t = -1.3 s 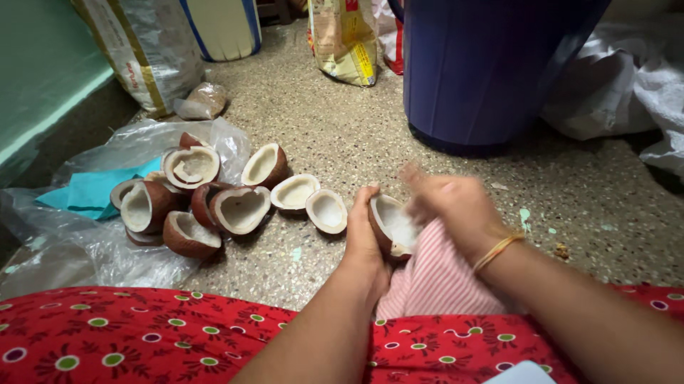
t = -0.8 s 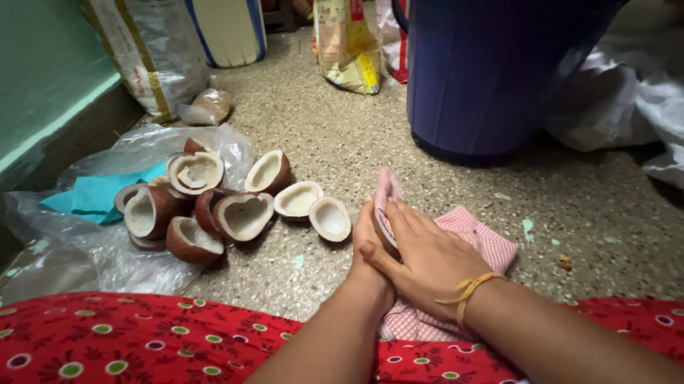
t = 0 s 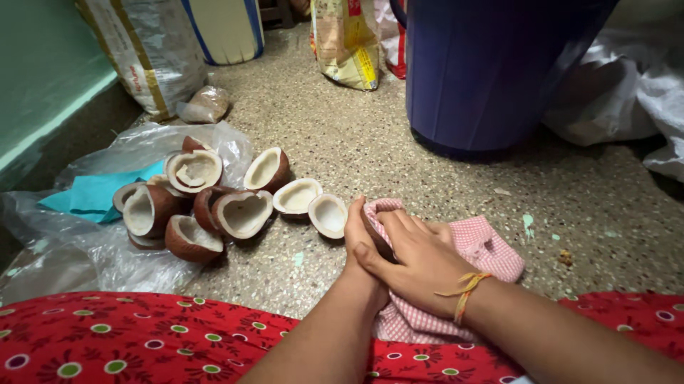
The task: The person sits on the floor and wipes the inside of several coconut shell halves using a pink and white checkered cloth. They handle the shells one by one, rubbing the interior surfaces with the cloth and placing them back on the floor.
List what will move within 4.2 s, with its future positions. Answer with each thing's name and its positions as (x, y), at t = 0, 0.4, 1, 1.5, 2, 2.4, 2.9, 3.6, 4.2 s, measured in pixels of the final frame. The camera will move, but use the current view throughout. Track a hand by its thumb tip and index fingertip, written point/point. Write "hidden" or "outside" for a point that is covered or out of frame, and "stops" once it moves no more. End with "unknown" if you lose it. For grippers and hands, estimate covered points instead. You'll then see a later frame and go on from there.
pink and white checkered cloth: (449, 272) (444, 278) (430, 287) (418, 281) (438, 274) (436, 271) (432, 279) (442, 295) (442, 295)
brown coconut half: (381, 231) (382, 229) (388, 227) (387, 234) (412, 209) (399, 226) (403, 216) (409, 200) (419, 231)
left hand: (359, 196)/(403, 204) (362, 197)/(404, 209) (372, 197)/(403, 208) (372, 199)/(404, 209) (379, 192)/(409, 199) (391, 217)/(406, 208) (390, 204)/(404, 202) (386, 181)/(399, 179) (365, 171)/(358, 205)
right hand: (357, 246)/(379, 223) (362, 255)/(383, 237) (366, 251)/(369, 239) (421, 165)/(404, 197) (444, 176)/(435, 178) (400, 213)/(394, 187) (435, 200)/(442, 211) (427, 201)/(446, 168) (407, 261)/(419, 212)

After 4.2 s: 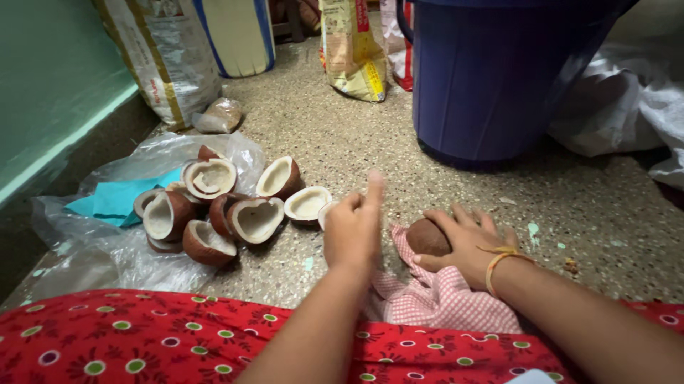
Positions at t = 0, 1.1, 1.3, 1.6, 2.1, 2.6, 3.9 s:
pink and white checkered cloth: (440, 297) (429, 325) (466, 329) (445, 325) stops
brown coconut half: (429, 238) (428, 244) (424, 242) (424, 200) (420, 230) (419, 237) (426, 230)
small coconut half: (326, 215) (326, 215) (326, 215) (326, 215) (326, 215) (337, 218) (353, 218)
left hand: (377, 180)/(370, 212) (537, 368)/(537, 361) (467, 304)/(466, 306) (376, 273)/(357, 261) (357, 236)/(354, 192) (330, 245)/(337, 196) (298, 174)/(301, 167)
right hand: (418, 267)/(429, 220) (419, 274)/(415, 226) (426, 273)/(414, 221) (404, 223)/(422, 167) (406, 250)/(417, 203) (407, 261)/(407, 212) (419, 251)/(423, 207)

